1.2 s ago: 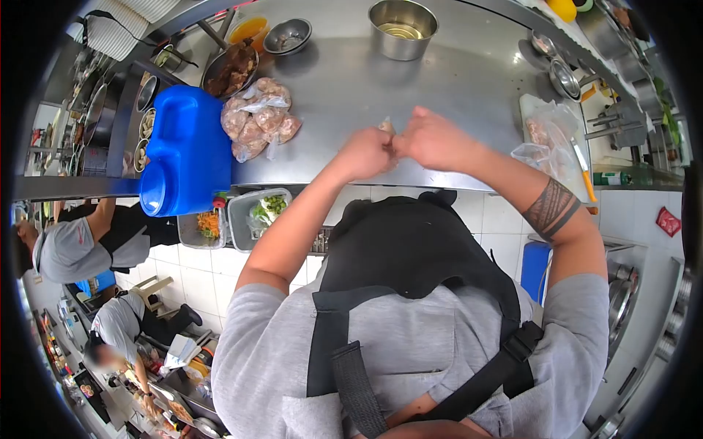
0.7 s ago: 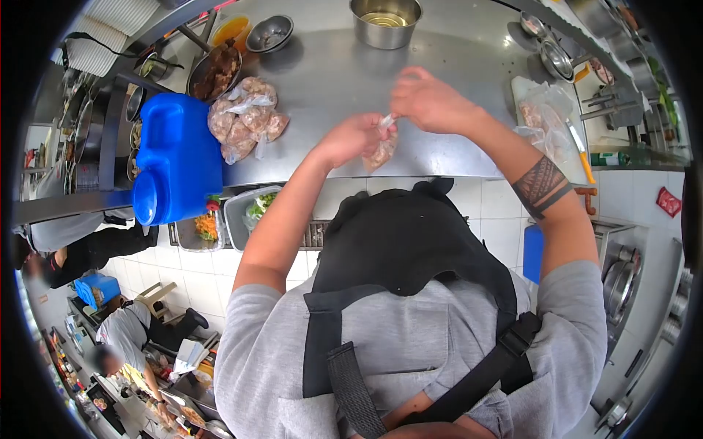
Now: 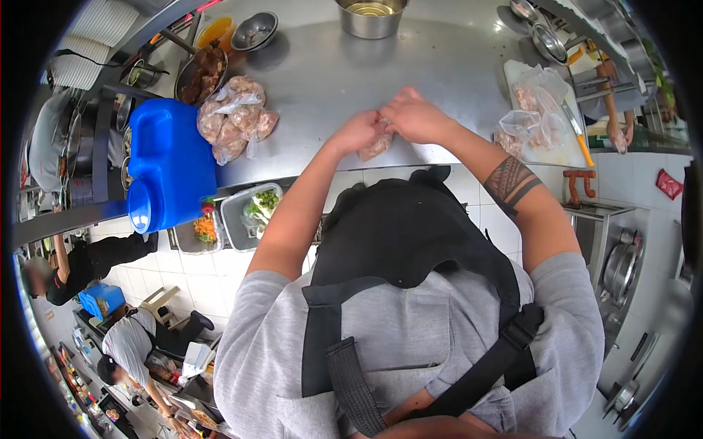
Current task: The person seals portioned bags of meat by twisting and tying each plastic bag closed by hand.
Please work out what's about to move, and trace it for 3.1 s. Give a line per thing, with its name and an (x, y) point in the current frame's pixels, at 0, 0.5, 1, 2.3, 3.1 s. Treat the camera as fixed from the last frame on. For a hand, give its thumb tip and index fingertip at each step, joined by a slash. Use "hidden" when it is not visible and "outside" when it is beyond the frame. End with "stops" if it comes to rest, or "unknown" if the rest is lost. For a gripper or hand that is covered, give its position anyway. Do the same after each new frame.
small clear plastic bag of meat: (376, 146) (382, 128) (364, 96) (389, 132) (386, 144)
left hand: (384, 124)/(388, 129) (379, 114)/(374, 126) (369, 97)/(368, 104) (384, 121)/(387, 114) (377, 124)/(378, 121)
right hand: (394, 126)/(390, 120) (405, 108)/(399, 106) (401, 118)/(400, 122) (395, 114)/(398, 121) (388, 128)/(386, 117)

